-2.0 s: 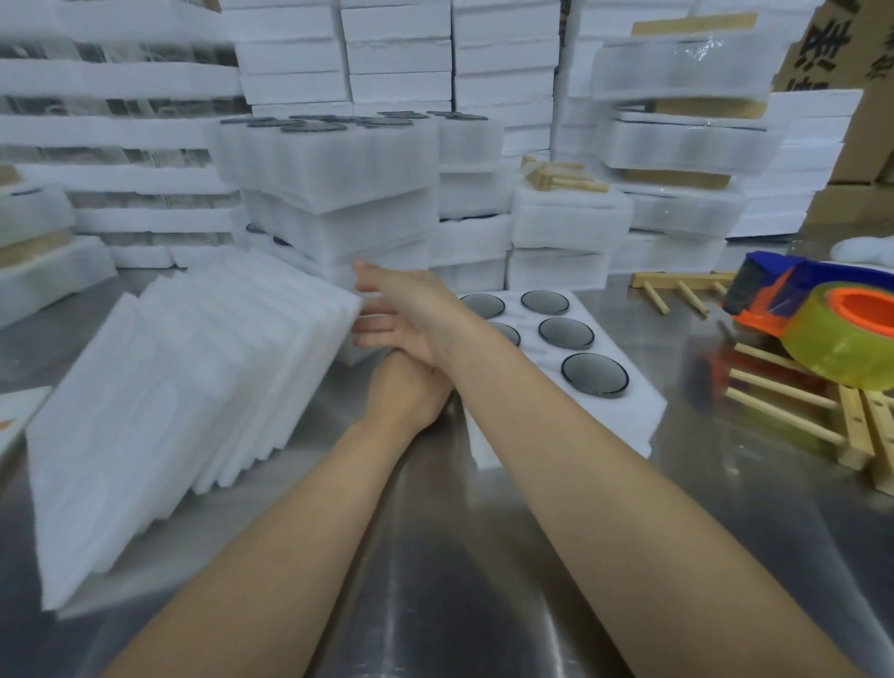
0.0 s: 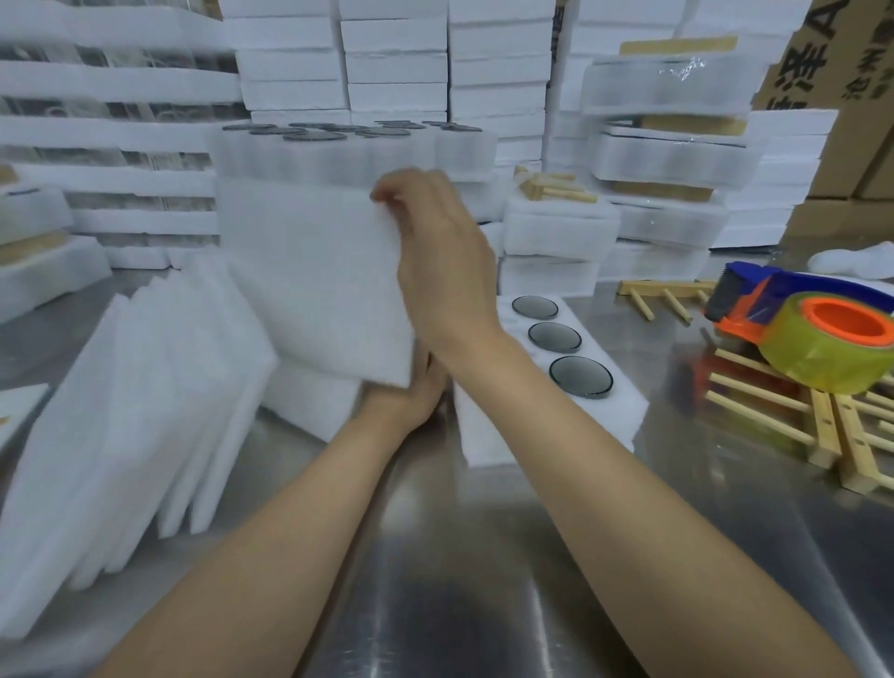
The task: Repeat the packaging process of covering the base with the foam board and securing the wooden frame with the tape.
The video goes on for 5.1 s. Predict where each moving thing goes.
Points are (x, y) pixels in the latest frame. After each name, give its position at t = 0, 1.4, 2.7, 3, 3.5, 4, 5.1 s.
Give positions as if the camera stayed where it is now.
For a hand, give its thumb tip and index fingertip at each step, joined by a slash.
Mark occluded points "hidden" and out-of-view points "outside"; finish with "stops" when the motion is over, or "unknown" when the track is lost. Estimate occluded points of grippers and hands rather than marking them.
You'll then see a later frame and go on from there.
white foam base holding cups: (559, 384) (540, 430) stops
white foam board: (319, 280) (534, 350) (537, 348) (536, 348) (536, 349) (525, 364) (543, 353)
three-peg wooden frame: (789, 408) (789, 408) (789, 408) (813, 401) (617, 214) (558, 327) (576, 347)
left hand: (435, 353)/(430, 352) (478, 337)/(482, 320) (498, 348)/(487, 331) (501, 348)/(487, 330) (500, 347)/(488, 329) (499, 341)/(487, 330) (490, 320)/(460, 314)
right hand: (406, 208)/(378, 188) (574, 341)/(559, 322) (654, 342)/(636, 340) (699, 401)/(681, 384) (666, 260)/(670, 237) (571, 344)/(553, 343) (594, 326)/(566, 316)

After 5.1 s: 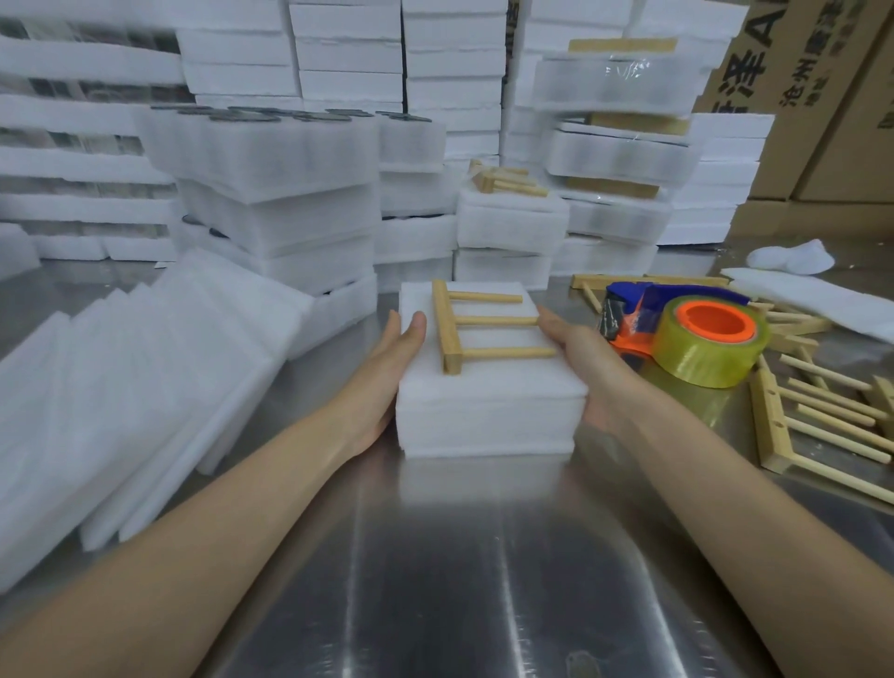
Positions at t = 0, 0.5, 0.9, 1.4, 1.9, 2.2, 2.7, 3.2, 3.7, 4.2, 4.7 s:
white foam base holding cups: (487, 422) (486, 424) (488, 424) (509, 430) stops
white foam board: (486, 343) (486, 343) (486, 342) (505, 346) (514, 344) stops
blue and orange tape dispenser: (690, 330) (690, 330) (667, 333) (695, 263) (568, 234) (551, 258) (604, 259) (689, 267) (667, 280) (651, 316) (642, 323)
left hand: (429, 309)/(407, 305) (426, 324)/(412, 311) (428, 327)/(415, 310) (441, 311)/(435, 318) (406, 225)/(478, 314) (431, 259)/(472, 287) (448, 261)/(477, 294) (352, 245)/(360, 293) (354, 249)/(345, 287) (381, 342)/(375, 349) (394, 323)/(415, 313)
right hand: (536, 317)/(511, 307) (729, 294)/(749, 278) (707, 317)/(736, 350) (758, 265)/(756, 278) (594, 246)/(585, 238) (586, 266)/(578, 237) (617, 291)/(657, 174) (708, 266)/(789, 202) (691, 288)/(754, 217) (679, 327)/(714, 261) (670, 340)/(680, 277)

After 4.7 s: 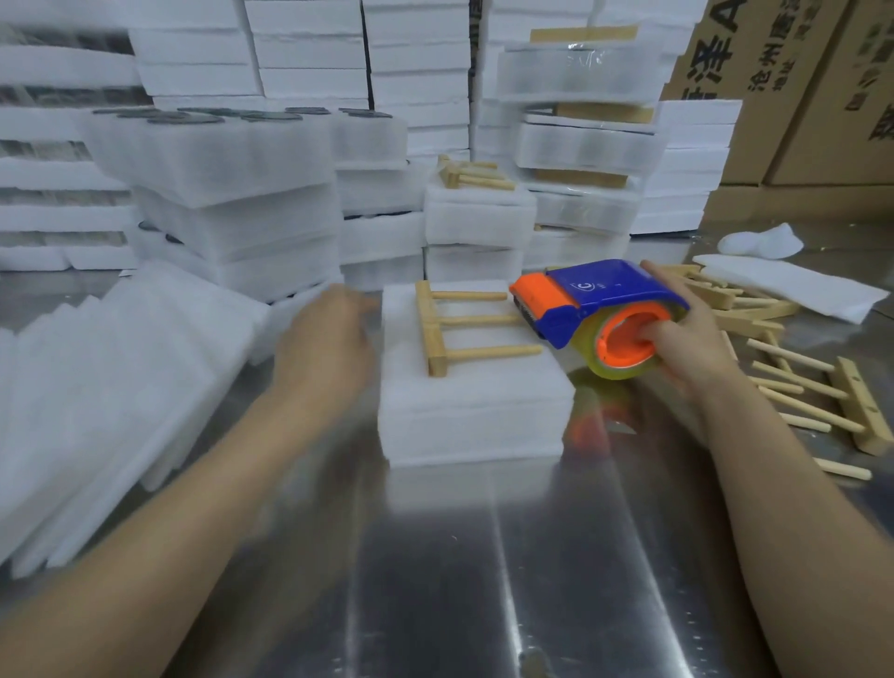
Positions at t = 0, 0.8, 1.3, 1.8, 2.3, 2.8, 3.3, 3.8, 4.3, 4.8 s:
white foam base holding cups: (474, 429) (474, 429) (474, 429) (474, 429) (474, 429) (474, 429) (474, 429) (474, 429) (532, 428) (492, 431)
white foam board: (471, 343) (471, 343) (471, 343) (471, 343) (471, 343) (471, 343) (471, 343) (471, 343) (472, 341) (488, 347)
three-peg wooden frame: (461, 326) (494, 339) (455, 323) (455, 323) (455, 323) (455, 323) (455, 323) (455, 323) (459, 324) (472, 327)
blue and orange tape dispenser: (603, 315) (695, 312) (703, 305) (699, 288) (701, 310) (688, 318) stops
left hand: (354, 325)/(377, 313) (486, 296)/(474, 279) (579, 306)/(571, 329) (590, 307)/(591, 315) (578, 309)/(581, 317) (616, 246)/(600, 318) (608, 276)/(566, 265) (591, 271)/(573, 280) (597, 259)/(587, 246) (354, 321)/(356, 333)
right hand: (635, 330)/(644, 266) (745, 337)/(727, 264) (738, 308)/(739, 246) (716, 301)/(741, 232) (724, 293)/(735, 313) (589, 310)/(590, 299) (590, 340)/(587, 316) (575, 353)/(573, 330) (549, 358)/(545, 355) (553, 301)/(518, 328)

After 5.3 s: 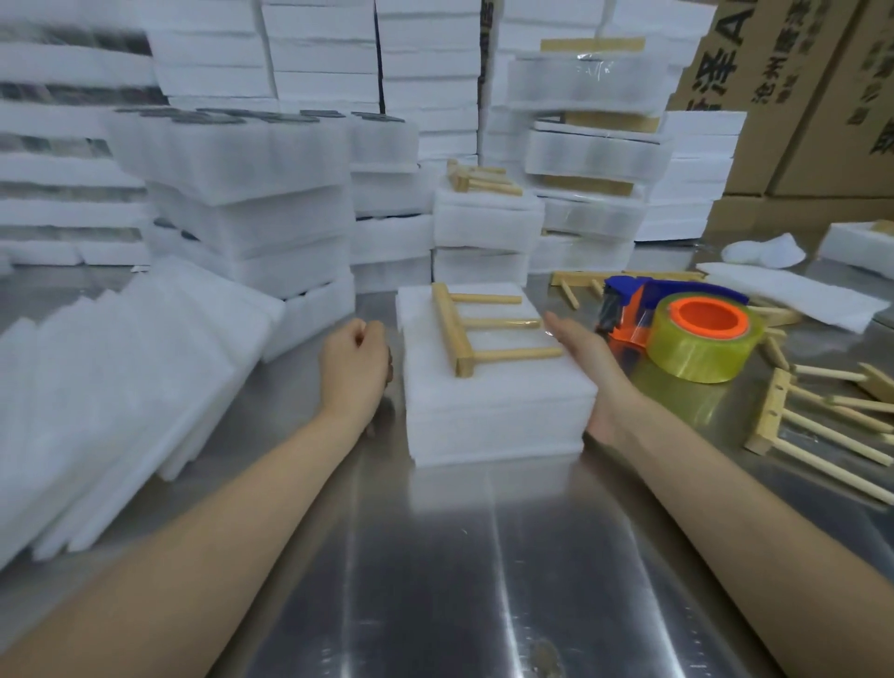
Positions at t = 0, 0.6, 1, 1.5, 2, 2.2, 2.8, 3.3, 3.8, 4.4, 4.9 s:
white foam base holding cups: (496, 426) (497, 428) (496, 427) (473, 404) (465, 403) (458, 406) (451, 350) (483, 166) (439, 160) (460, 157) (436, 143)
white foam board: (489, 345) (492, 345) (487, 346) (467, 335) (456, 334) (451, 333) (459, 300) (503, 103) (446, 120) (467, 127) (445, 116)
three-peg wooden frame: (481, 327) (481, 327) (481, 327) (471, 310) (468, 310) (466, 310) (470, 273) (538, 86) (464, 110) (483, 116) (464, 104)
left hand: (371, 329)/(378, 349) (378, 333)/(369, 352) (375, 321)/(377, 352) (375, 342)/(386, 339) (383, 318)/(377, 352) (396, 320)/(393, 366) (376, 343)/(386, 347) (392, 354)/(405, 371) (382, 356)/(367, 299) (383, 327)/(397, 373) (400, 355)/(402, 361)
right hand: (541, 313)/(517, 326) (536, 324)/(515, 324) (534, 318)/(522, 314) (506, 419)/(494, 338) (475, 439)/(458, 355) (474, 430)/(459, 351) (469, 392)/(451, 305) (546, 221)/(573, 151) (473, 196)/(470, 113) (504, 206)/(508, 144) (459, 161)/(480, 103)

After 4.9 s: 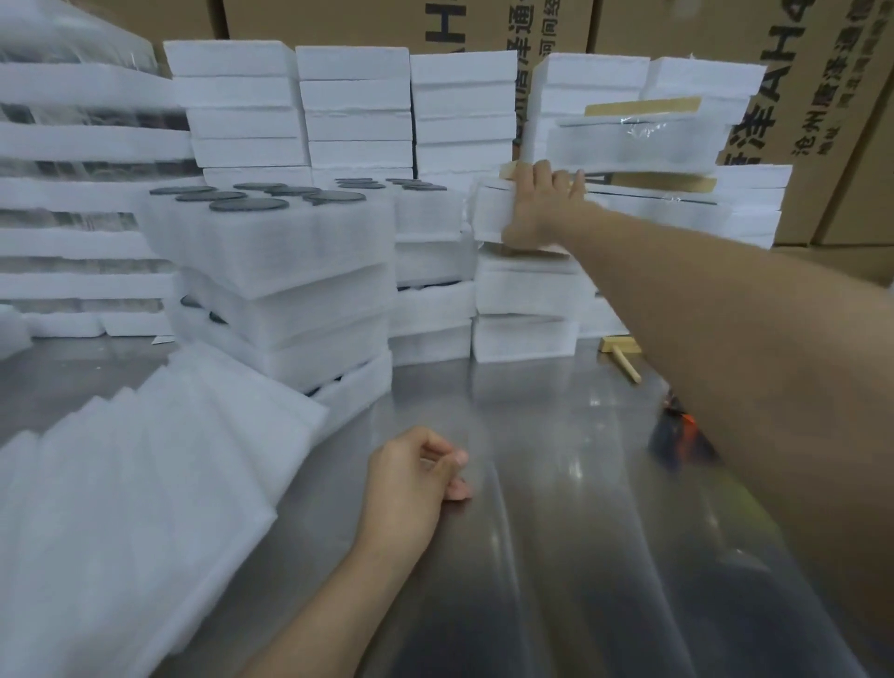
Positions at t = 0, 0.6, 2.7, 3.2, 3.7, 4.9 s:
white foam base holding cups: (496, 219) (563, 243) stops
white foam board: (497, 187) (554, 203) stops
three-peg wooden frame: (511, 172) (547, 183) stops
white foam base holding cups: (429, 211) (390, 204) (532, 527) (536, 513) (540, 499) (560, 547)
white foam board: hidden hidden (273, 419) (249, 385) (239, 279) (552, 452)
left hand: (451, 453)/(455, 463) (443, 445)/(465, 453) (464, 434)/(479, 423) unknown
right hand: (506, 230)/(527, 170) (418, 230)/(410, 173) (465, 375)/(422, 362) (311, 369)/(301, 371) (511, 261)/(490, 229) (592, 451)/(565, 434)

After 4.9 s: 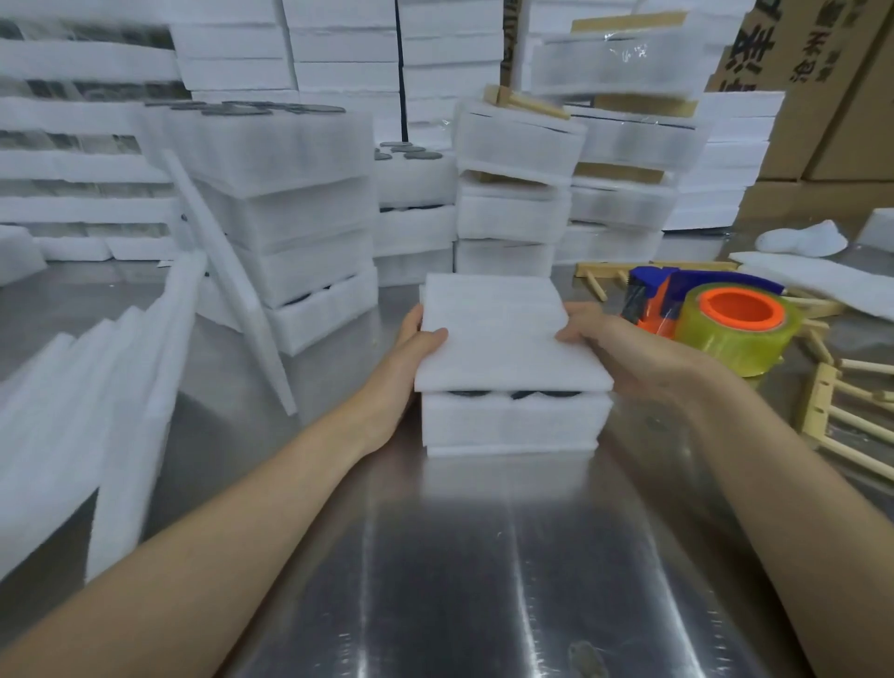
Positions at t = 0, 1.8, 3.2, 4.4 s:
white foam board: (503, 333) (507, 328) (500, 351) (505, 340)
three-peg wooden frame: (606, 275) (578, 280) (481, 324) (484, 319)
left hand: (445, 334)/(453, 301) (452, 334)/(463, 308) (440, 333)/(436, 293) (429, 335)/(437, 289)
right hand: (544, 343)/(525, 332) (563, 293)/(555, 295) (515, 362)/(492, 355) (537, 324)/(520, 295)

